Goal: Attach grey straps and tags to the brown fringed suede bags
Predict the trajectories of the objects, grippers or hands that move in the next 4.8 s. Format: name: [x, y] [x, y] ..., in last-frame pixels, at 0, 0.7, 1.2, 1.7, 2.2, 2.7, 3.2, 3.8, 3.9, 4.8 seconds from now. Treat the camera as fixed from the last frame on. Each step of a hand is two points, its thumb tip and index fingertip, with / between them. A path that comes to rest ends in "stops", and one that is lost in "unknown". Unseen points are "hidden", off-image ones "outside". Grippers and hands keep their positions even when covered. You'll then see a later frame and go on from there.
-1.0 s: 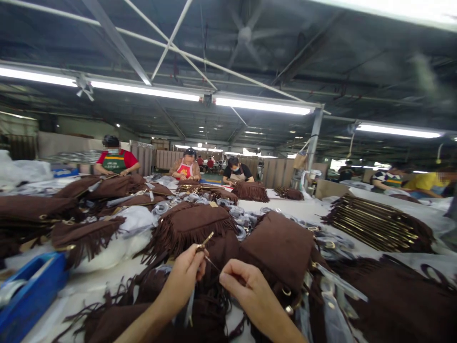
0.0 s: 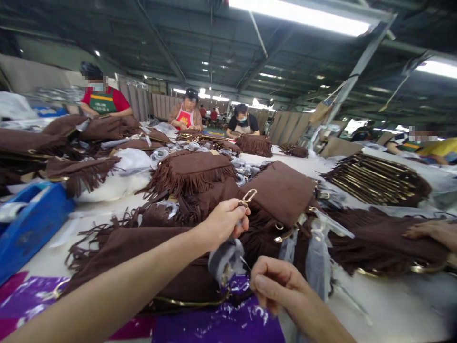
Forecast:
brown fringed suede bag: [143, 262] [143, 262] [143, 262] [168, 269] [156, 260] [160, 256] [155, 239] [158, 238] [165, 240] [149, 246]
coiled grey strap with gold clasp: [226, 259] [247, 253] [248, 278] hidden hidden hidden hidden hidden hidden hidden
left hand: [247, 208]/[249, 212] [264, 222]/[272, 223] [290, 208]/[272, 228] [149, 275]/[159, 279] [167, 231]/[167, 237] [146, 246]/[152, 246] [142, 234]/[145, 235] [121, 238]/[137, 234] [127, 240]/[128, 247] [161, 228]/[157, 244]
right hand: [249, 275]/[255, 293] [258, 224]/[261, 240] [278, 229]/[272, 230] unknown

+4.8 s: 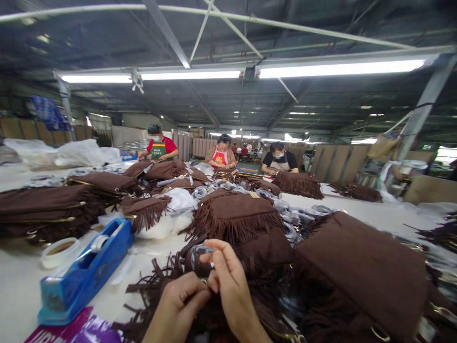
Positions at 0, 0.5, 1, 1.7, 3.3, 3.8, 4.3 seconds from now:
brown fringed suede bag: [207, 319] [202, 316] [204, 321] [206, 328] [216, 314] [219, 326] [209, 312]
left hand: [211, 289]/[206, 311] [208, 278]/[205, 302] [197, 269]/[193, 263] [203, 281]/[200, 297] [186, 300]/[195, 293] [175, 316]/[188, 302] outside/[199, 315]
right hand: [219, 248]/[210, 244] [200, 258]/[193, 259] [204, 264]/[203, 265] [202, 276]/[201, 281] outside unknown

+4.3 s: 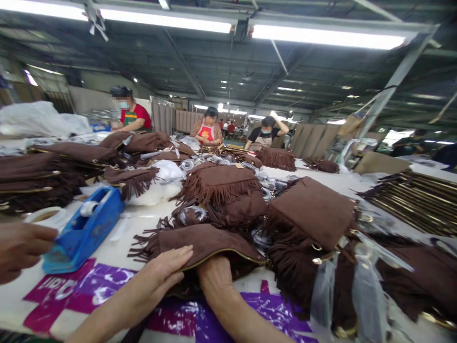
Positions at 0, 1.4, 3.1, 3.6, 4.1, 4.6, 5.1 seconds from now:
brown fringed suede bag: [200, 250] [187, 255] hidden [212, 224] [215, 213] [235, 195] [166, 181]
left hand: [179, 271]/[192, 251] [242, 307]/[250, 284] unknown
right hand: [201, 258]/[190, 253] [252, 269]/[249, 277] unknown

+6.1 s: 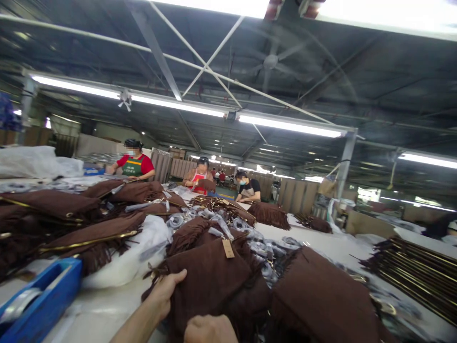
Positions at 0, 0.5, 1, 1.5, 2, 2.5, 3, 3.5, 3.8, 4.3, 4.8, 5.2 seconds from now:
brown fringed suede bag: [204, 281] [185, 294] [186, 295] outside outside outside outside outside outside outside outside outside
right hand: [190, 337]/[191, 335] [239, 272]/[227, 249] [233, 288]/[234, 291] [227, 331]/[222, 328] outside outside outside outside outside outside outside outside

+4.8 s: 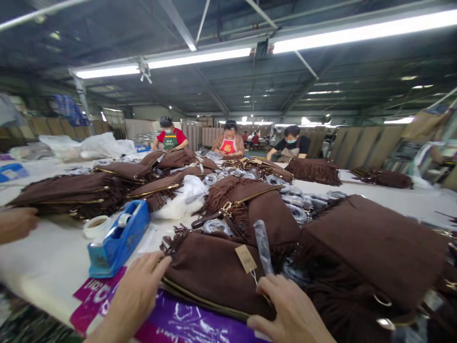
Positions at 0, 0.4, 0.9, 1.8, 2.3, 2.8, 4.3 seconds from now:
brown fringed suede bag: [214, 272] [209, 263] [206, 256] [210, 264] [200, 260] [190, 255] [206, 269]
left hand: [154, 274]/[171, 266] [181, 306]/[198, 298] [196, 286]/[200, 295] [208, 299]/[214, 305] [160, 230]/[165, 234] [157, 222]/[156, 227] [246, 285]/[236, 305]
right hand: [255, 310]/[259, 298] [225, 294]/[226, 294] [228, 234]/[232, 240] [243, 269]/[241, 274] unknown

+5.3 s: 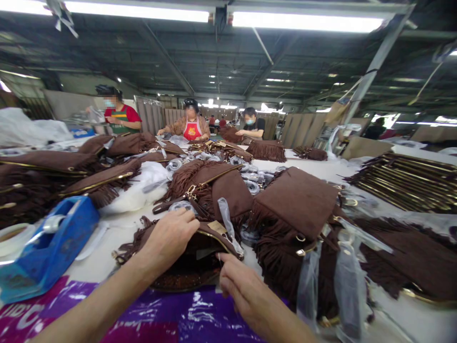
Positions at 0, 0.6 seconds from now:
brown fringed suede bag: [186, 252] [174, 247]
left hand: [191, 227]/[192, 234] [200, 247]/[218, 242]
right hand: [224, 278]/[223, 297] [230, 259]/[228, 273]

